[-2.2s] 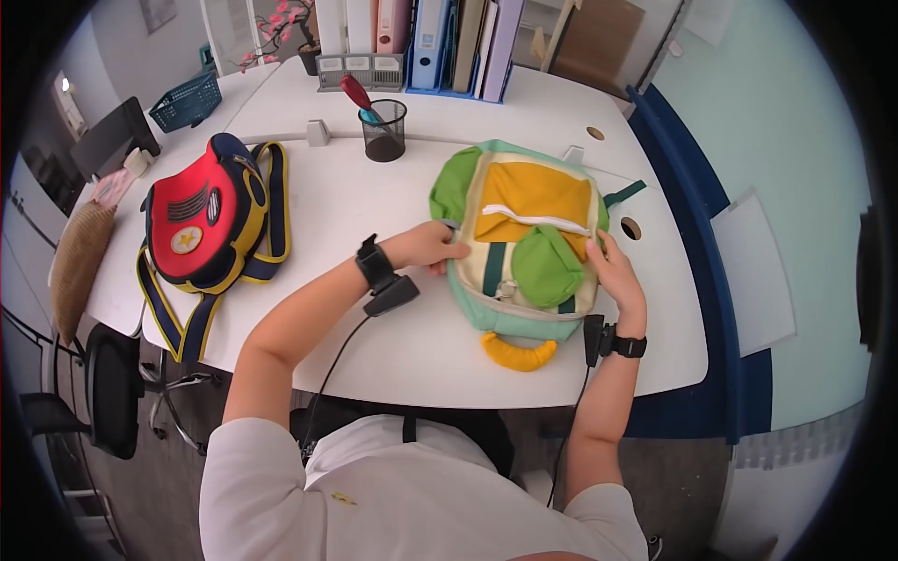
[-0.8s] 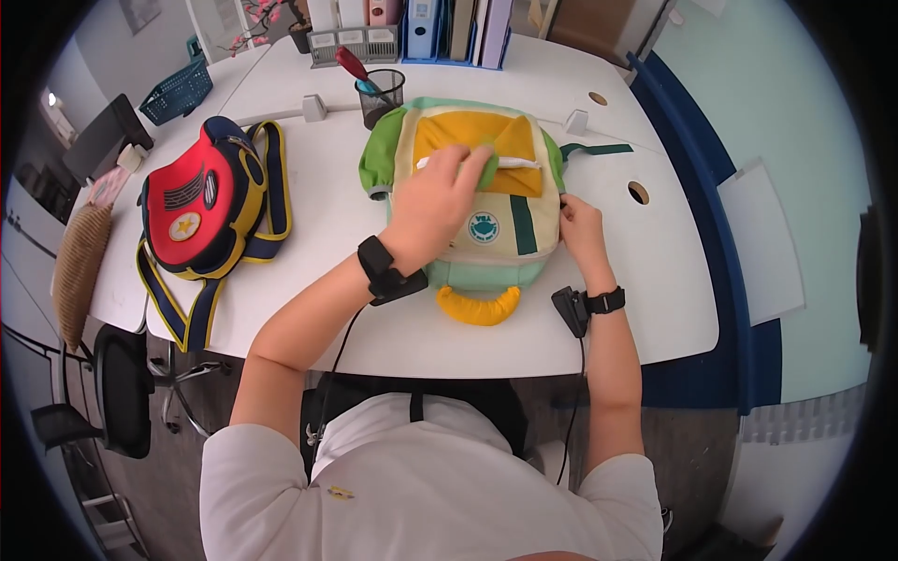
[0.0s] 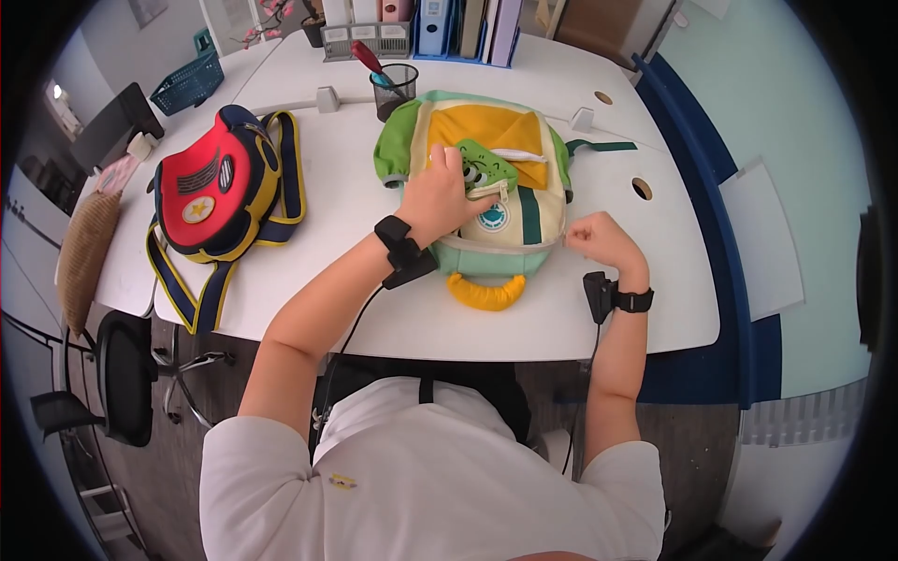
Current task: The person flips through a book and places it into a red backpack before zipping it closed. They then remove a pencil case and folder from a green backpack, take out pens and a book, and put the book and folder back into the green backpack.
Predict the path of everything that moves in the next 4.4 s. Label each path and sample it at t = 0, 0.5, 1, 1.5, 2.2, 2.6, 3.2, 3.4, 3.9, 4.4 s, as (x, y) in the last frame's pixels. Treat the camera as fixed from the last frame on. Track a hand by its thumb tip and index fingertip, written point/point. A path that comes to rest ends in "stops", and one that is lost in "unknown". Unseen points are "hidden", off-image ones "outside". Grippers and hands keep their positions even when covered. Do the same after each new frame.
translucent teal pencil case: hidden hidden hidden hidden (467, 197) (467, 197) (477, 203) (480, 205) (429, 191) (368, 166)
left hand: (490, 202)/(454, 166) (476, 244)/(467, 218) (494, 256)/(481, 249) (396, 188)/(382, 196) (395, 150)/(386, 153) (471, 231)/(469, 205) (494, 214)/(488, 176) (474, 231)/(475, 181) (399, 171)/(387, 143) (356, 158)/(343, 113)
right hand: (569, 238)/(576, 243) (499, 261)/(514, 270) (504, 257)/(504, 249) (549, 207)/(549, 199) (562, 197)/(564, 189) (564, 192)/(563, 175) (562, 205)/(553, 183) (574, 195)/(567, 175) (580, 200)/(568, 183) (467, 208)/(463, 148)

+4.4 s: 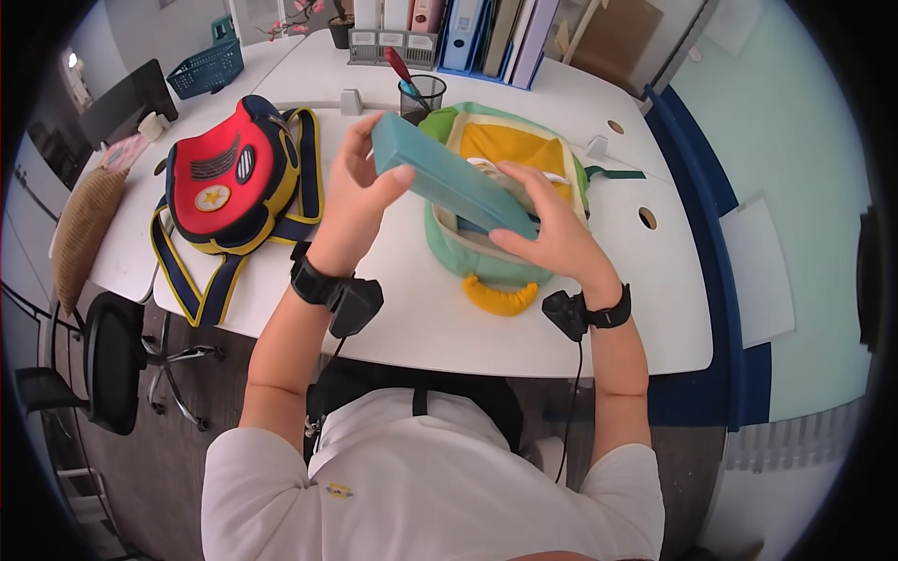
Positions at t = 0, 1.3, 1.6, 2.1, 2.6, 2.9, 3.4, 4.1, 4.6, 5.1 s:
translucent teal pencil case: (455, 177) (465, 169) (456, 174) (454, 173) (463, 164) (430, 162) (402, 161) (389, 161) (397, 143) (505, 123)
bunch of pens and pencils: hidden hidden hidden (460, 196) (467, 173) (432, 175) (412, 173) (377, 182) stops
left hand: (408, 165)/(391, 118) (480, 202)/(461, 162) (473, 209)/(455, 166) (446, 178)/(465, 178) (422, 175)/(437, 169) (418, 192)/(435, 185) (424, 208)/(435, 198) (420, 204)/(437, 195) (423, 193)/(439, 188) (440, 188)/(451, 183)
right hand: (503, 226)/(504, 168) (466, 178)/(471, 136) (461, 183)/(467, 143) (489, 163)/(471, 153) (523, 144)/(516, 131) (476, 118)/(464, 123) (425, 108)/(428, 123) (404, 104)/(411, 118) (431, 93)/(438, 108) (574, 118)/(561, 114)

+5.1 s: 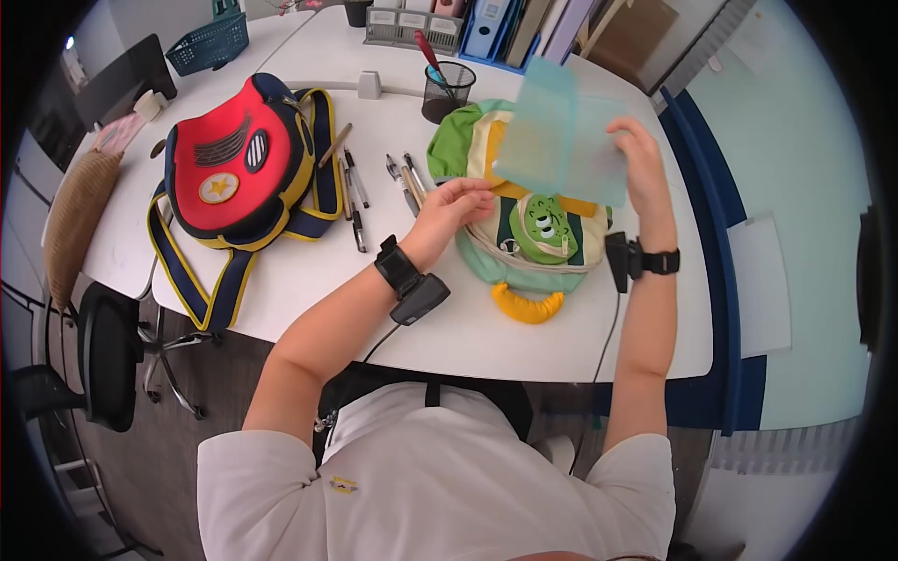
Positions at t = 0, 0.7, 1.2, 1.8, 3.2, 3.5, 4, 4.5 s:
translucent teal pencil case: (564, 137) (652, 259) (677, 272) stops
orange and blue book: hidden hidden (548, 214) (530, 202) (385, 124) (381, 165) (390, 178) (390, 178)
left hand: (477, 190)/(488, 185) (520, 232)/(509, 219) (541, 129)/(526, 136) (531, 134)/(517, 137) (333, 150)/(349, 105) (346, 166)/(355, 146) (439, 212)/(456, 192) (528, 227)/(507, 181)
right hand: (620, 133)/(607, 127) (674, 245)/(687, 232) (611, 237)/(611, 221) (572, 223)/(561, 202) (544, 281)/(541, 271) (560, 268)/(561, 251) (583, 240)/(587, 240) (621, 195)/(626, 196)

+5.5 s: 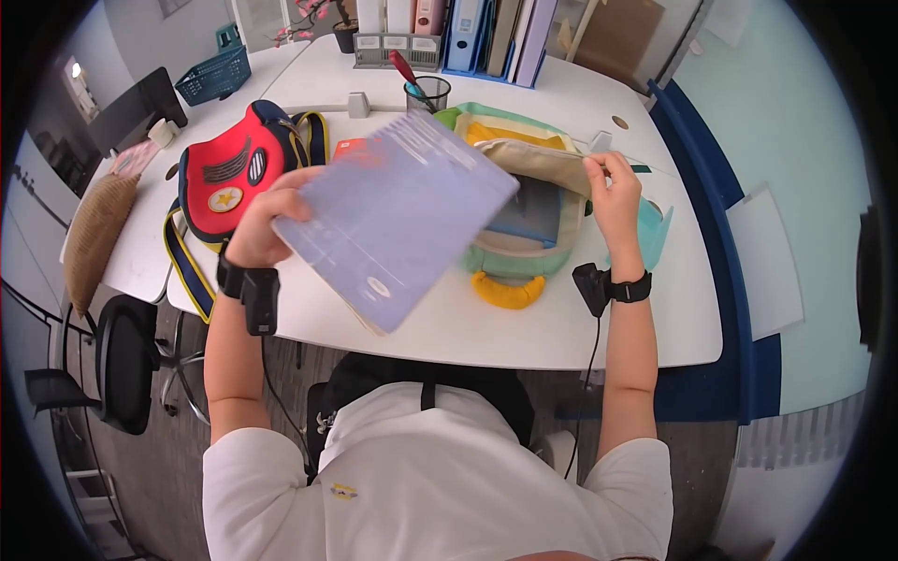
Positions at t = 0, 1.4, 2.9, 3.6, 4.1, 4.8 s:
green and yellow backpack: (516, 188) (512, 189) (551, 195) (607, 205) (614, 205) (614, 205)
lavender spiral notebook: (396, 219) (348, 169) stops
blue mesh zip folder: (525, 213) (533, 213) (461, 197) (512, 171) (501, 151) (436, 120)
left hand: (296, 213)/(343, 175) (494, 204)/(500, 198) (382, 102)/(395, 111) (419, 103)/(434, 109) (410, 100)/(426, 101) (531, 133)/(516, 117)
right hand: (589, 159)/(591, 162) (588, 168)/(591, 171) (569, 298)/(577, 266) (632, 305)/(641, 276) (597, 238)/(607, 193) (531, 130)/(530, 121)

